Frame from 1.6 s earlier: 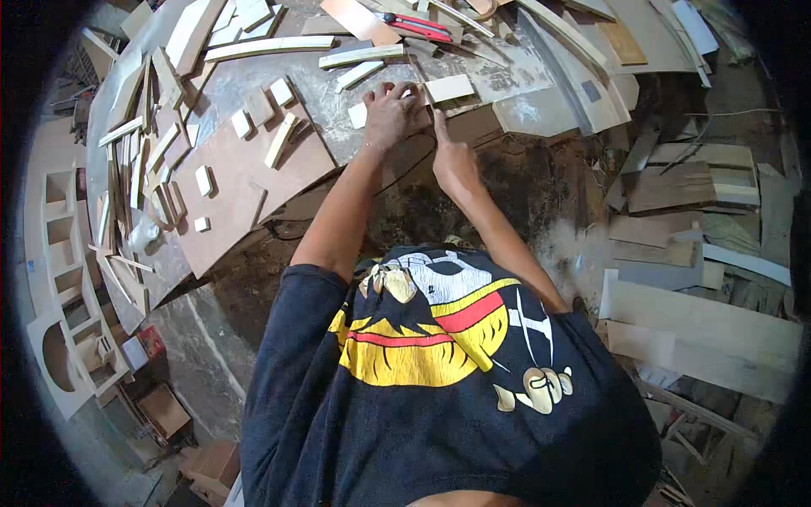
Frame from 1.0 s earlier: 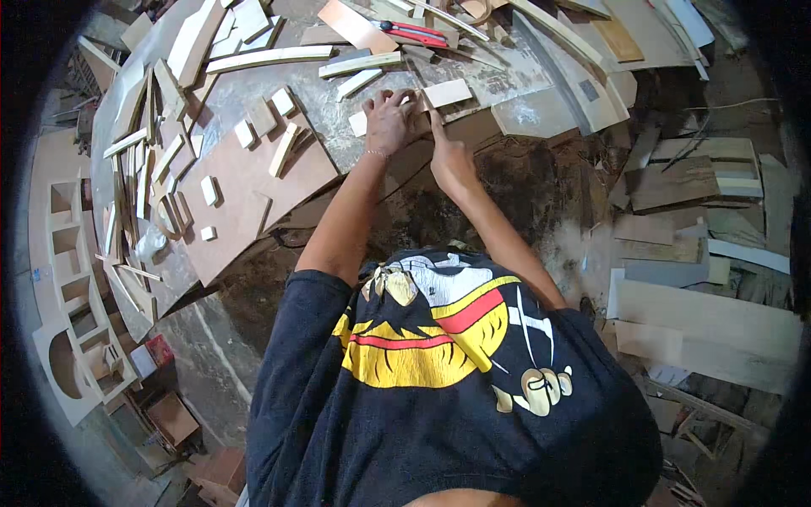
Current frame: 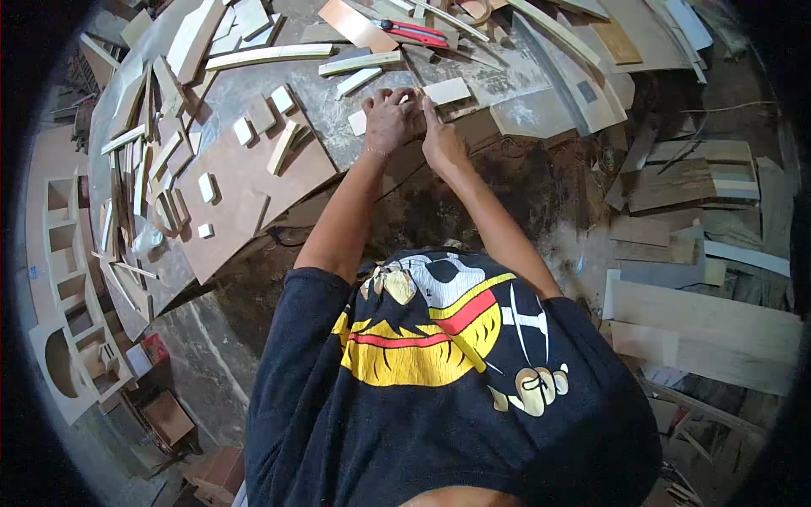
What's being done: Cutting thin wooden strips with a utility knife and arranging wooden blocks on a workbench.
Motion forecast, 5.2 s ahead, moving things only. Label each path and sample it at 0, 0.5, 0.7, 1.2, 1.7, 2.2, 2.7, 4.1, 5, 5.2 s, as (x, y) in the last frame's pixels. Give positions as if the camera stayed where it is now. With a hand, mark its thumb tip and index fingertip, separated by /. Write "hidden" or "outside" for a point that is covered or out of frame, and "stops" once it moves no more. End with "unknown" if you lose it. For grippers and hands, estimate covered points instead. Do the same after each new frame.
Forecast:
thin saw-like cutting blade: (419, 85) (425, 101) (419, 84) (422, 93) (423, 95) (417, 81) (424, 96) (418, 84) (424, 97) (416, 80)

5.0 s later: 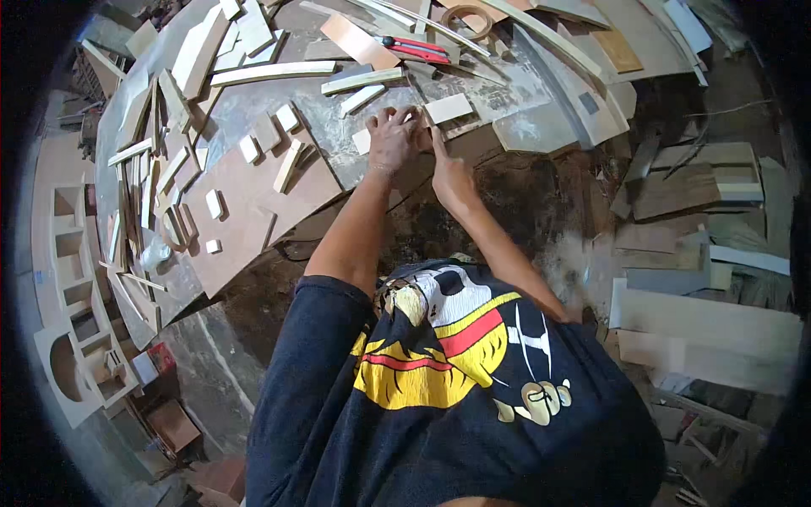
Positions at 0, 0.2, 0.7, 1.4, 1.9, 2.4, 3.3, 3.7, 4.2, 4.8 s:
thin saw-like cutting blade: (427, 114) (419, 97) (423, 104) (418, 97) (425, 110) (427, 115) (430, 123) (431, 125) (435, 137) (429, 120)
left hand: (416, 130)/(416, 121) (417, 134)/(419, 118) (415, 131)/(417, 120) (415, 130)/(417, 122) (414, 134)/(415, 121) (411, 132)/(416, 119) (404, 125)/(402, 107) (407, 118)/(403, 107) (410, 111)/(404, 111) (416, 117)/(410, 115)
right hand: (440, 157)/(435, 121) (438, 146)/(433, 109) (441, 157)/(435, 121) (437, 148)/(433, 111) (441, 156)/(434, 123) (442, 161)/(436, 126) (452, 172)/(457, 143) (451, 179)/(458, 149) (446, 174)/(454, 178) (435, 150)/(443, 155)

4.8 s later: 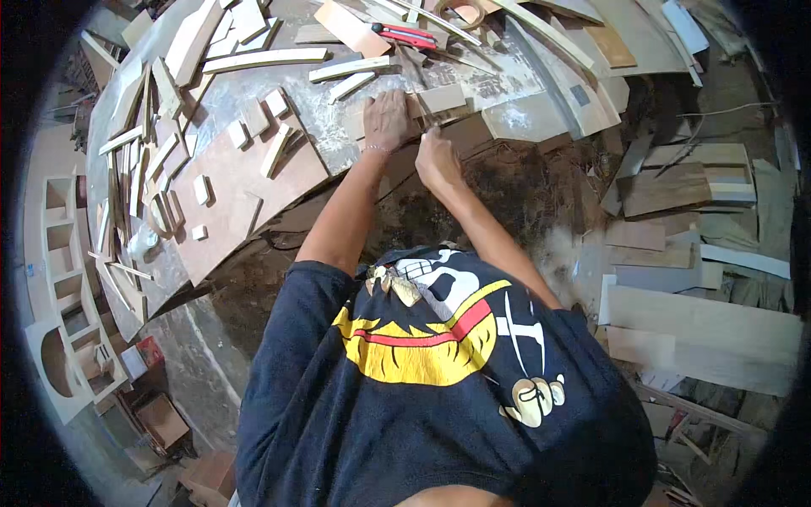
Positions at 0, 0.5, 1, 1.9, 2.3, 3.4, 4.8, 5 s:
left hand: (406, 104)/(400, 102) (408, 92)/(401, 101) (404, 88)/(398, 106) (403, 88)/(397, 105) (405, 87)/(397, 104) (400, 84)/(392, 101) (405, 90)/(399, 110) (406, 90)/(400, 111)
right hand: (424, 137)/(432, 142) (430, 141)/(437, 145) (423, 137)/(430, 143) (422, 131)/(429, 136) (424, 133)/(430, 139) (427, 156)/(434, 161) (421, 124)/(426, 127) (424, 127)/(430, 128)

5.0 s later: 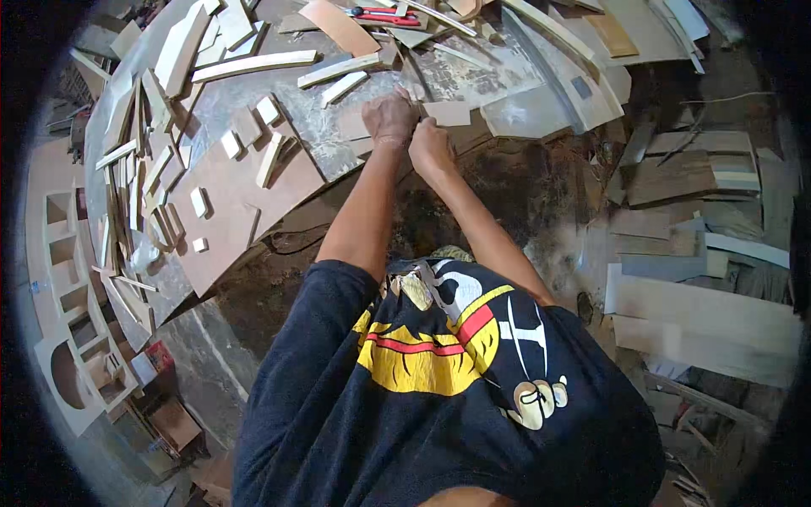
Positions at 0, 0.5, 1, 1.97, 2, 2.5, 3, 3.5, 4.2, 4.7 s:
thin saw-like cutting blade: (416, 98) (409, 88) (408, 92) (414, 94) (414, 94) (417, 103) (419, 110) (417, 100) (419, 114) (418, 113)
left hand: (401, 89)/(397, 111) (406, 107)/(394, 106) (403, 95)/(393, 105) (400, 90)/(395, 107) stops
right hand: (422, 127)/(429, 128) (419, 115)/(424, 118) (414, 114)/(421, 121) (427, 130)/(432, 138) (426, 128)/(431, 136) (423, 131)/(430, 138) stops

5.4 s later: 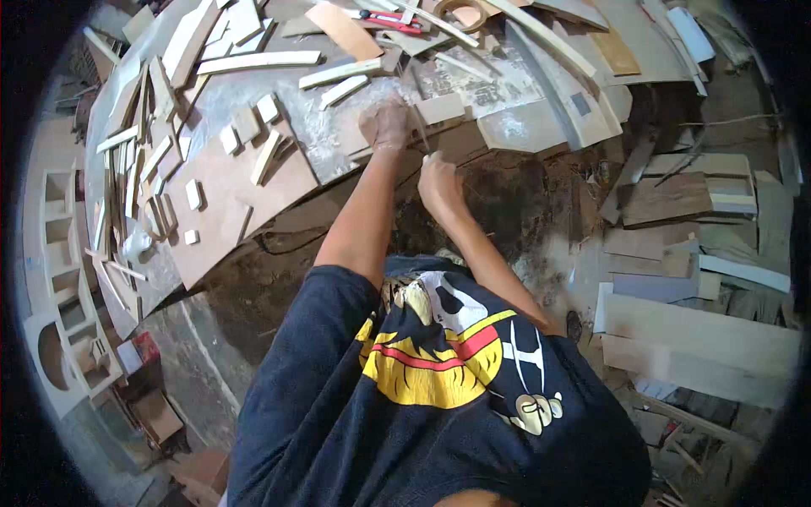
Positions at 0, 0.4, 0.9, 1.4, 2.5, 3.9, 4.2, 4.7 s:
thin saw-like cutting blade: (419, 128) (421, 128) (419, 119) (414, 105) (423, 126) (413, 102) (419, 116) (414, 115)
left hand: (402, 96)/(395, 112) (397, 95)/(390, 113) (397, 96)/(394, 114) (397, 100)/(392, 112) (397, 95)/(393, 114) (397, 96)/(395, 115) (398, 95)/(394, 112) (386, 116)/(383, 107)
right hand: (424, 148)/(430, 158) (423, 145)/(431, 154) (422, 140)/(429, 150) (421, 134)/(427, 141) (427, 149)/(434, 158) (419, 132)/(425, 141) (424, 147)/(431, 155) (418, 147)/(429, 151)

